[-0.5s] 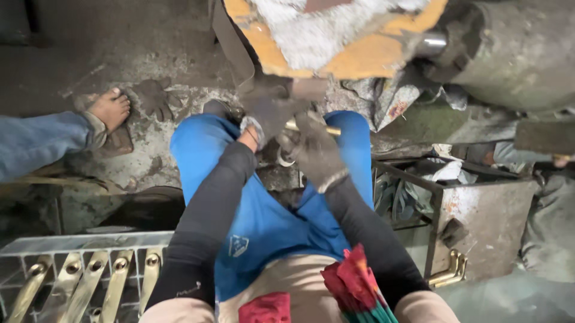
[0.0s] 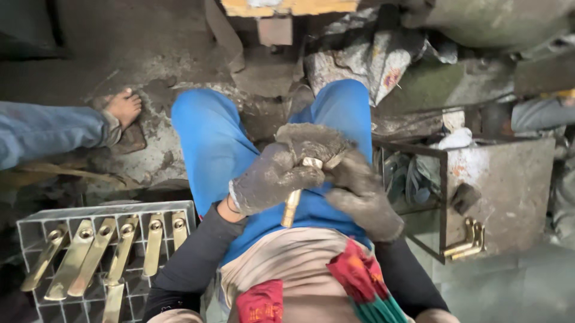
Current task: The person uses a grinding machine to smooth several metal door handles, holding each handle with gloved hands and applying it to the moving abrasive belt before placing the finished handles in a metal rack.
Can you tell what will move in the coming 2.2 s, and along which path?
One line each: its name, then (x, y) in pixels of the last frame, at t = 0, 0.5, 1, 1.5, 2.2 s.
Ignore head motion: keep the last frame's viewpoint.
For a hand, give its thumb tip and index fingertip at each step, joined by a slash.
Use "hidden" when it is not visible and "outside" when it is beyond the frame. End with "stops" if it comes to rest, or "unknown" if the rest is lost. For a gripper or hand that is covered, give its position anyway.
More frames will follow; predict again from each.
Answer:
brass door handle: (297, 189) (303, 176) (293, 144) (276, 125) (269, 110)
worn gray cloth pad: (313, 143) (284, 123) (262, 105) (261, 97) hidden
left hand: (320, 178)/(330, 154) (319, 150)/(311, 134) (275, 121)/(277, 113) (268, 109)/(276, 98) (274, 103)/(275, 89)
right hand: (320, 198)/(310, 159) (304, 160)/(302, 153) (288, 133)/(288, 124) (270, 100)/(266, 93) (278, 109)/(268, 99)

